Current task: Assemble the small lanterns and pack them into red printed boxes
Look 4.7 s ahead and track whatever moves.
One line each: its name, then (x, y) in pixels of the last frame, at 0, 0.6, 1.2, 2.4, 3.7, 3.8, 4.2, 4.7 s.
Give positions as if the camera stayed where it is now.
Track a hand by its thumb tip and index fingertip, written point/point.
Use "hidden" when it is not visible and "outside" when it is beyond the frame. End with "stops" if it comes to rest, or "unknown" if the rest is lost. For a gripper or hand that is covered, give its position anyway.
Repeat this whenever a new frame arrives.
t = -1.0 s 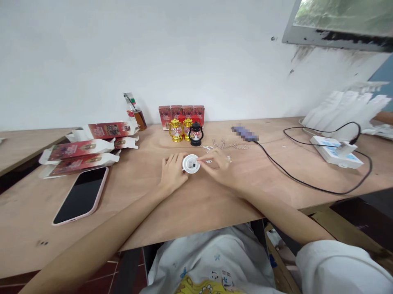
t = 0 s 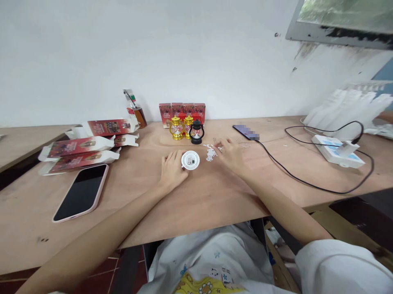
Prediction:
right hand: (215, 148)/(214, 148) (220, 154)/(215, 151) (208, 152)/(210, 146) (195, 163)/(201, 156) (206, 151)/(206, 147) (208, 150)/(208, 147) (205, 152)/(203, 151) (204, 154)/(210, 156)

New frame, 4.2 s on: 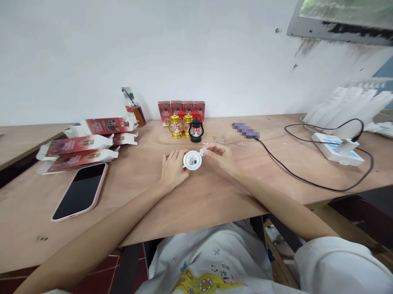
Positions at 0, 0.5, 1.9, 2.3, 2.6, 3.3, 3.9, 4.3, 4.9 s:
small white battery cover: (203, 152) (204, 151) (195, 163) stops
right hand: (205, 151)/(203, 149) (204, 152)/(210, 154) (200, 163)/(198, 165) (198, 162)/(199, 161) (198, 162)/(199, 161) (198, 162)/(201, 157) (195, 165)/(195, 161) (195, 167)/(193, 159) (199, 166)/(191, 157)

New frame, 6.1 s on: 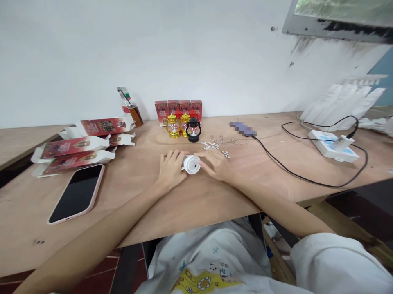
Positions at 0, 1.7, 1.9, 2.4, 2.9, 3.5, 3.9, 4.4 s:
right hand: (199, 161)/(194, 157) (205, 139)/(205, 140) (201, 137)/(203, 139) (194, 166)/(196, 169) stops

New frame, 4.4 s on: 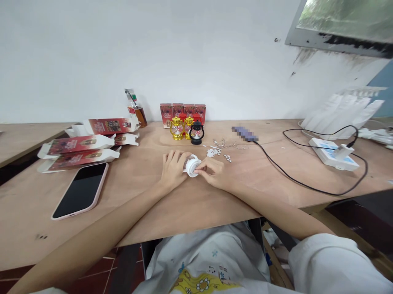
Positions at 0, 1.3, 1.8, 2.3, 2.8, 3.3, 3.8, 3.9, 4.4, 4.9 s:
white mini lantern: (192, 166) (182, 156) (180, 155) (181, 152) stops
thin wire lantern handle: hidden hidden (229, 144) (201, 162) (199, 160) (199, 158) (200, 153) (204, 149) (203, 153) (201, 161)
left hand: (191, 166)/(190, 157) (193, 158)/(190, 155) (186, 152)/(184, 151) (183, 151)/(175, 147) (181, 149)/(176, 146) (179, 148)/(177, 146) stops
right hand: (196, 170)/(197, 172) (236, 143)/(231, 138) (229, 136)/(230, 140) (200, 158)/(201, 158) (198, 161)/(204, 160) (199, 159)/(204, 160) (208, 154)/(206, 156) (208, 152)/(206, 156) (206, 151)/(202, 153) (204, 157)/(201, 158)

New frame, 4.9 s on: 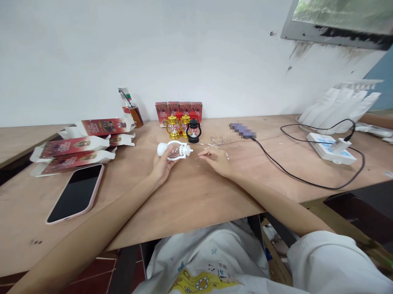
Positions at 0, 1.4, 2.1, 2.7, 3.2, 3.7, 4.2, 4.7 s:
white mini lantern: (174, 150) (180, 154) (180, 154) (181, 155) (183, 154) (194, 159) (192, 156) (182, 158)
thin wire lantern handle: (198, 159) (199, 154) (200, 154) (201, 155) (203, 153) (208, 151) hidden hidden
left hand: (173, 146)/(172, 145) (181, 153)/(175, 146) (178, 153)/(176, 147) (180, 153)/(176, 147) (182, 153)/(179, 149) (196, 166)/(184, 154) (193, 169)/(187, 150) (128, 143)/(122, 137)
right hand: (201, 156)/(198, 156) (202, 152)/(203, 152) (202, 153)/(203, 150) (202, 154)/(202, 152) (206, 153)/(205, 157) (210, 150)/(210, 152) (196, 166)/(195, 167) (195, 169)/(194, 169)

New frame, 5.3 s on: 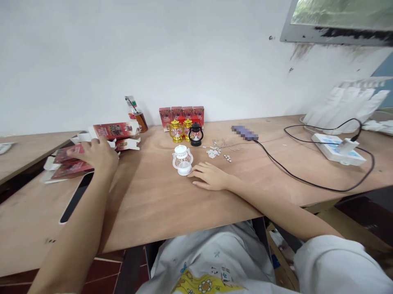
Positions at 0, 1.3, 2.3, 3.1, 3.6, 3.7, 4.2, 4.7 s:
red printed box: (79, 152) (125, 113) (198, 136) (193, 140) (192, 141) (191, 142) (203, 141) (223, 115)
left hand: (109, 147)/(106, 140) (142, 139)/(146, 136) (185, 161)/(194, 154) (191, 168)/(199, 163) (198, 177)/(209, 182) (198, 176)/(207, 181) (214, 163)/(219, 152) (218, 141)/(225, 130)
right hand: (194, 183)/(189, 178) (195, 176)/(193, 176) (212, 157)/(209, 153) (212, 159)/(210, 148) (213, 158)/(211, 148) (213, 157)/(208, 150) (218, 150)/(223, 145) (231, 138)/(229, 140)

